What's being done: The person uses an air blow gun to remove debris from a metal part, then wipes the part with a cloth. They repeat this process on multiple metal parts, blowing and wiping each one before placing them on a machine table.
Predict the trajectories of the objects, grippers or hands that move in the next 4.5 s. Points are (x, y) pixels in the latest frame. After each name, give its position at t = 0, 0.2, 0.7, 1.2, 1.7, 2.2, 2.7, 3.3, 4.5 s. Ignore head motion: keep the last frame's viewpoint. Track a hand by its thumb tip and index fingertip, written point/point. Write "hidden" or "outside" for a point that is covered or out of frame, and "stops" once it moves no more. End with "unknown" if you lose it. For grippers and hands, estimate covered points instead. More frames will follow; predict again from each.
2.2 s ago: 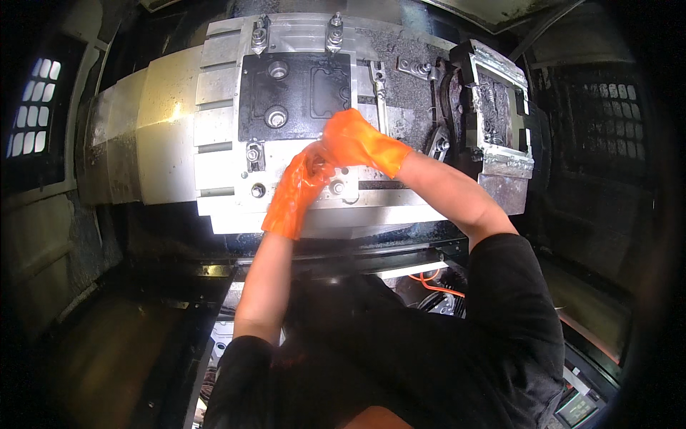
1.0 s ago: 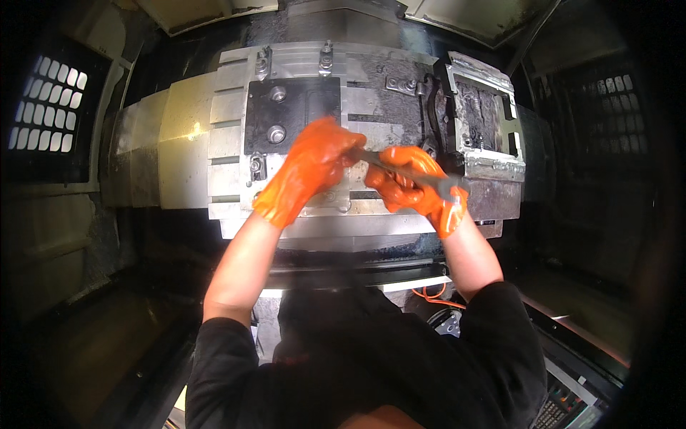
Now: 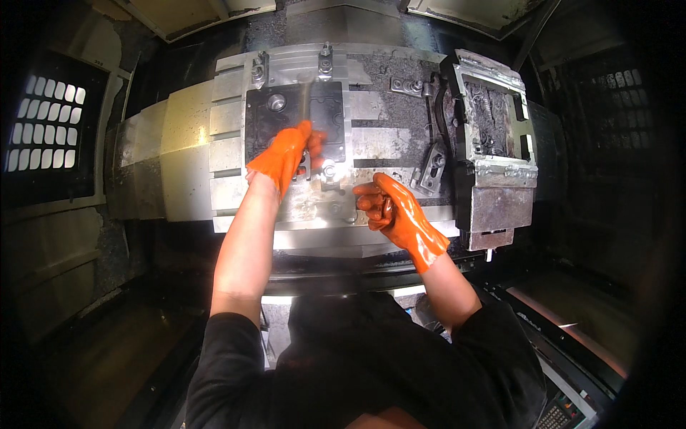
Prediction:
silver open-end wrench: (304, 127) (302, 127) (344, 141) (372, 119) (382, 84) (376, 98) (322, 121) (316, 208) (301, 164)
left hand: (309, 123)/(324, 139) (308, 125)/(321, 141) (338, 180)/(331, 176) (225, 193)/(209, 184) (226, 194)/(211, 186) (225, 195)/(210, 188) (227, 194)/(211, 185) stops
right hand: (383, 175)/(360, 190) (380, 175)/(356, 192) (345, 137)/(330, 153) (363, 104)/(362, 123) (383, 82)/(385, 94) (375, 97)/(378, 119) (319, 115)/(305, 134) (321, 217)/(333, 237) (313, 184)/(308, 197)

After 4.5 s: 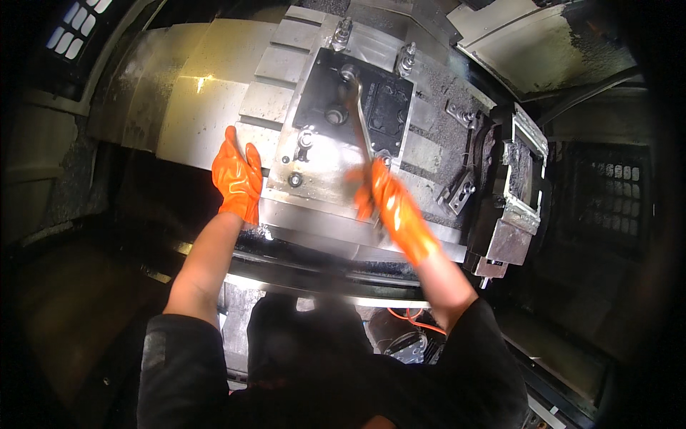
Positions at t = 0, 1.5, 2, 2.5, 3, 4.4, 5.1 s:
silver open-end wrench: (364, 145) (281, 89) (392, 236) (389, 222) (327, 198) (380, 226) (373, 224)
right hand: (377, 170)/(354, 181) (280, 81)/(260, 94) (395, 253)/(378, 269) (393, 238)/(375, 258) (304, 184)/(288, 204) (383, 236)/(370, 269) (375, 232)/(359, 268)

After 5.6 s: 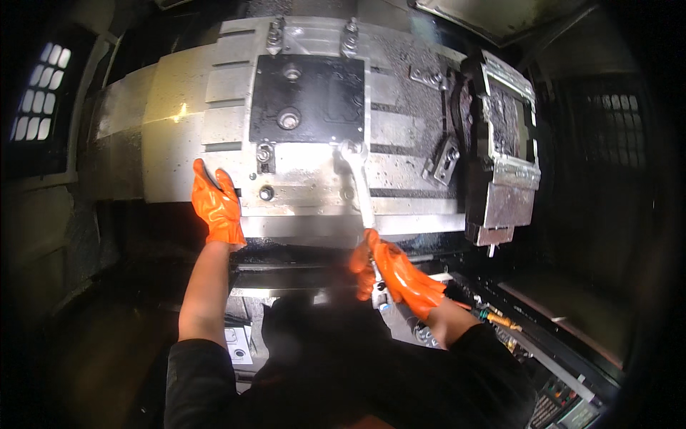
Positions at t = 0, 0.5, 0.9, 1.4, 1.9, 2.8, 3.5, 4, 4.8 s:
silver open-end wrench: (366, 212) (318, 91) (307, 87) (285, 83) (300, 131) (332, 183) (319, 200) (347, 193) (367, 93)
right hand: (362, 221)/(354, 250) (316, 88)/(317, 109) (311, 88)/(309, 110) (286, 87)/(283, 115) (302, 137)/(300, 169) (340, 181)/(371, 206) (328, 206)/(339, 237) (360, 189)/(361, 219) (374, 95)/(366, 121)

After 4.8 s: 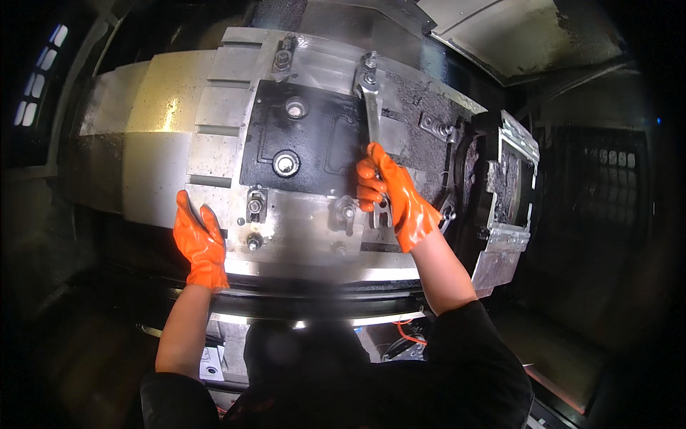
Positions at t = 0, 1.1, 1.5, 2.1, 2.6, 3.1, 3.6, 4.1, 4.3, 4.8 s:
silver open-end wrench: (374, 142) (359, 277) (338, 271) (334, 288) (312, 256) (332, 201) (290, 130) (278, 128) (358, 161) (379, 145)
right hand: (381, 144)/(369, 173) (373, 285)/(362, 311) (335, 280)/(324, 310) (341, 290)/(333, 317) (318, 262)/(327, 291) (340, 216)/(337, 241) (285, 121)/(276, 155) (276, 125)/(270, 158) (357, 156)/(343, 187) (382, 140)/(375, 169)

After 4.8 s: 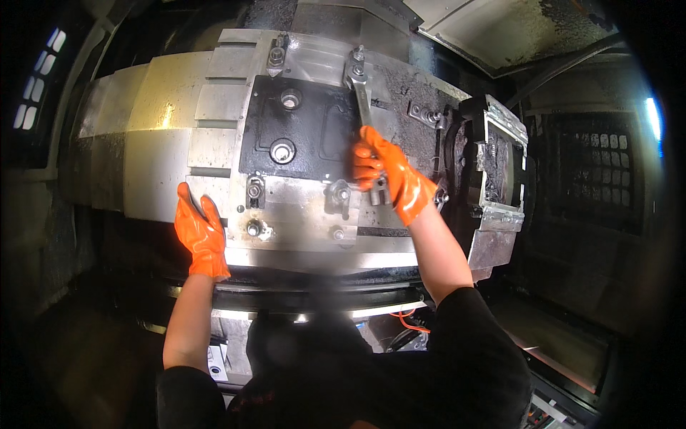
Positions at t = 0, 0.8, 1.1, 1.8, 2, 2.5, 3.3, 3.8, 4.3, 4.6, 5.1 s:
silver open-end wrench: (368, 131) (304, 136) (309, 126) stops
air blow gun with long nozzle: (477, 349) (477, 349) (477, 349) (491, 353) (449, 377) (414, 406) (511, 318) (539, 205) (561, 213) (568, 257) (568, 283)
left hand: (206, 197)/(184, 184) (204, 189)/(183, 176) (202, 182)/(178, 171) (202, 293)/(215, 283) (216, 298)/(236, 275) (202, 311)/(218, 280) (243, 304)/(243, 304) (249, 353)/(249, 348) (250, 342)/(250, 336) (248, 336)/(248, 331) (249, 335)/(249, 329)
right hand: (371, 127)/(366, 154) (342, 154)/(347, 141) (377, 276)/(385, 267) (474, 337)/(471, 333) (433, 360)/(425, 354) (410, 406)/(404, 393) (497, 309)/(483, 311) (523, 195)/(514, 201) (549, 202)/(540, 210) (557, 249)/(550, 254) (556, 270)/(546, 282)

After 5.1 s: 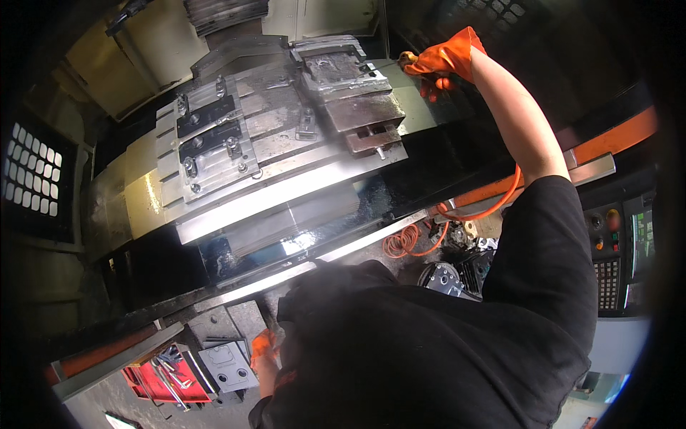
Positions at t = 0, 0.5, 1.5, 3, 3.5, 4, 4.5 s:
air blow gun with long nozzle: (408, 59) (361, 39) (426, 63) (237, 363) (249, 344) (254, 365) (281, 359)
gray metal plate with two holes: (229, 366) (229, 366) (229, 366) (243, 342) (246, 342) stops
left hand: (262, 328)/(265, 327) (265, 331)/(267, 330) (255, 324)/(258, 323) (260, 368)/(258, 368) (260, 361)/(262, 360) (252, 364)/(256, 361) (245, 368)/(256, 367)
right hand: (403, 68)/(423, 88) (351, 49)/(376, 70) (418, 67)/(434, 84) (250, 368)/(256, 353) (259, 356)/(269, 341) (259, 371)/(269, 358) (284, 366)/(297, 354)

